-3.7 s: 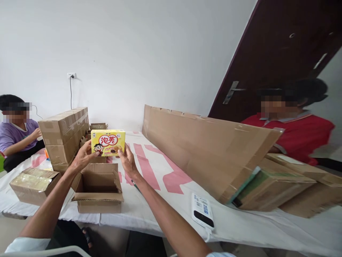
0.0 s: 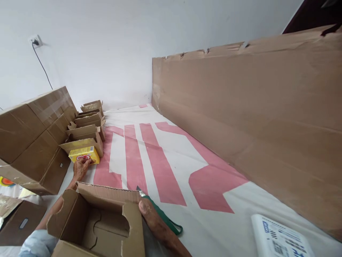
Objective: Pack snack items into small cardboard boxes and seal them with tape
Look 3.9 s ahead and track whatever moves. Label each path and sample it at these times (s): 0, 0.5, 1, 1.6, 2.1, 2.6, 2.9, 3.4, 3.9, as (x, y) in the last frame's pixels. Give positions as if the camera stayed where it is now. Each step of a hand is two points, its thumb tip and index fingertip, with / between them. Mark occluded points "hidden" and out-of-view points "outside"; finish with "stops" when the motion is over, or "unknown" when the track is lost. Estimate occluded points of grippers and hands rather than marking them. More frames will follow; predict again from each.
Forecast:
yellow snack box: (84, 155) (82, 159) (80, 164) (80, 164) (80, 164) (80, 164) hidden hidden hidden
small open cardboard box: (99, 225) (96, 239) (96, 242) outside outside (64, 217) (60, 191) (62, 187) (70, 174)
right hand: (138, 199)/(119, 209) (135, 198)/(130, 215) (133, 204)/(130, 212) (131, 209)/(134, 212) (137, 218)/(127, 205) (123, 225)/(124, 204) (124, 228)/(121, 212) stops

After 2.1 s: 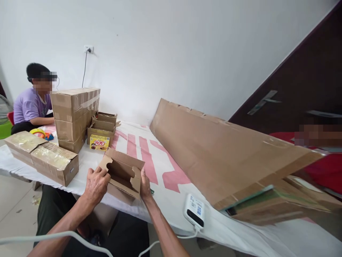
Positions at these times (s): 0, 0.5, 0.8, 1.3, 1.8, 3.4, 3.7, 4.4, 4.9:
small open cardboard box: (121, 176) (106, 155) (98, 145) (98, 145) (97, 141) (98, 137) stops
green utility knife: (151, 191) (151, 191) (151, 191) (151, 191) (151, 191) (151, 191) (151, 191) (139, 177) (140, 181)
left hand: (105, 179)/(108, 183) (94, 157)/(96, 160) (90, 145)/(93, 147) (100, 160)/(98, 160) (100, 151)/(97, 154) (102, 150)/(100, 148) (104, 152)/(102, 150) (107, 179)/(110, 175) (80, 165)/(83, 156)
right hand: (144, 168)/(132, 169) (124, 181)/(124, 173) (122, 186)/(121, 178) (121, 186)/(120, 178) (121, 187)/(120, 178) (120, 187)/(119, 181) (120, 187)/(119, 181) (136, 183)/(134, 179) (140, 187)/(138, 179)

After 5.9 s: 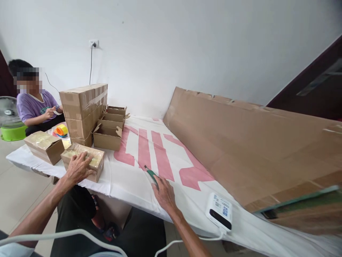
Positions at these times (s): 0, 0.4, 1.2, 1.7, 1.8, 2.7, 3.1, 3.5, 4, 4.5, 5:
small taped cardboard box: (83, 161) (85, 161) (119, 173) (119, 173) (119, 173) (123, 173) stops
left hand: (92, 169)/(93, 158) (78, 151)/(76, 149) (102, 167)/(100, 163) (103, 166)/(100, 161) (103, 166)/(100, 161) (106, 169)/(105, 165) (105, 167)/(105, 167) stops

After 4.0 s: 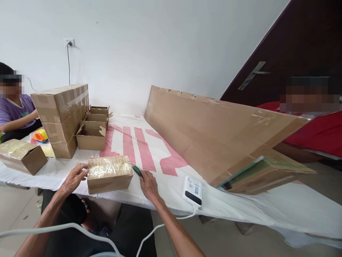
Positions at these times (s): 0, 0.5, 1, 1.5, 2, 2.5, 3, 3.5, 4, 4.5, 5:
small taped cardboard box: (110, 174) (110, 174) (110, 175) (110, 175) (109, 174) (109, 175) (111, 174) (112, 176) (111, 178) (111, 177) (116, 187)
green utility knife: (138, 171) (138, 172) (138, 172) (138, 172) (138, 172) (138, 172) (137, 164) (137, 156) (111, 163) (113, 168) (135, 169)
left hand: (89, 169)/(90, 170) (89, 170)/(90, 170) (89, 170)/(90, 170) (89, 170)/(90, 169) (89, 170)/(90, 169) (89, 170)/(90, 169) (91, 170)/(92, 169) (91, 177)/(95, 168) (90, 180)/(95, 167) (87, 179)/(96, 174) (87, 199)/(98, 195)
right hand: (142, 177)/(138, 170) (142, 177)/(138, 170) (142, 177)/(138, 170) (141, 177)/(137, 171) (141, 177)/(137, 170) (142, 177)/(137, 170) (138, 168)/(136, 165) (140, 161)/(136, 158) (115, 164)/(112, 166) (117, 166)/(114, 166) (137, 173)/(136, 170)

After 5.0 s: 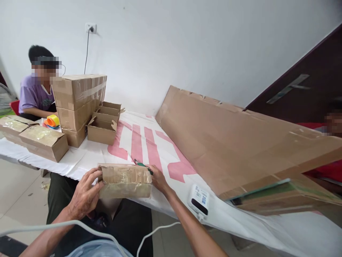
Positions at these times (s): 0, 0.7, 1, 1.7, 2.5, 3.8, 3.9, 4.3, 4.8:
small taped cardboard box: (125, 181) (124, 187) (126, 188) (122, 188) (125, 174) stops
green utility knife: (143, 166) (147, 173) (147, 173) (147, 173) (147, 173) (133, 168) (131, 168) stops
left hand: (95, 186)/(106, 184) (98, 201)/(107, 199) (97, 202)/(109, 197) (98, 199)/(111, 191) (99, 177)/(103, 170) (97, 177)/(106, 162) stops
right hand: (144, 170)/(142, 167) (113, 187)/(107, 185) (114, 188)/(109, 189) (115, 183)/(109, 186) (157, 165)/(152, 162) (140, 169)/(137, 169) (139, 169)/(136, 169) (133, 172)/(127, 167) (129, 173)/(127, 170)

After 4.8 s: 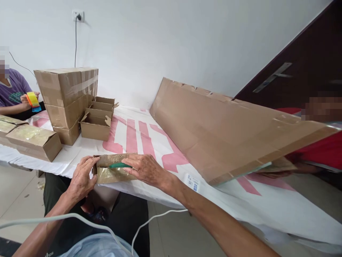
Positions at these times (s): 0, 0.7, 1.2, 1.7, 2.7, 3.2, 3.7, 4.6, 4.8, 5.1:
green utility knife: (123, 166) (130, 165) (148, 161) (162, 166) (131, 165) (137, 163) (174, 160) (129, 161) (133, 162) (141, 163)
left hand: (92, 174)/(101, 160) (92, 171)/(101, 160) (90, 169)/(99, 157) (93, 169)/(102, 156) (92, 173)/(103, 154) (92, 173)/(102, 155) (93, 170)/(101, 152) (92, 172)/(101, 150) (93, 171)/(102, 152) (97, 171)/(105, 152)
right hand: (123, 169)/(121, 166) (134, 168)/(133, 166) (149, 163)/(150, 163) (164, 168)/(160, 165) (131, 167)/(126, 162) (137, 165)/(135, 161) (169, 162)/(162, 161) (128, 165)/(126, 162) (132, 165)/(132, 163) (138, 164)/(138, 164)

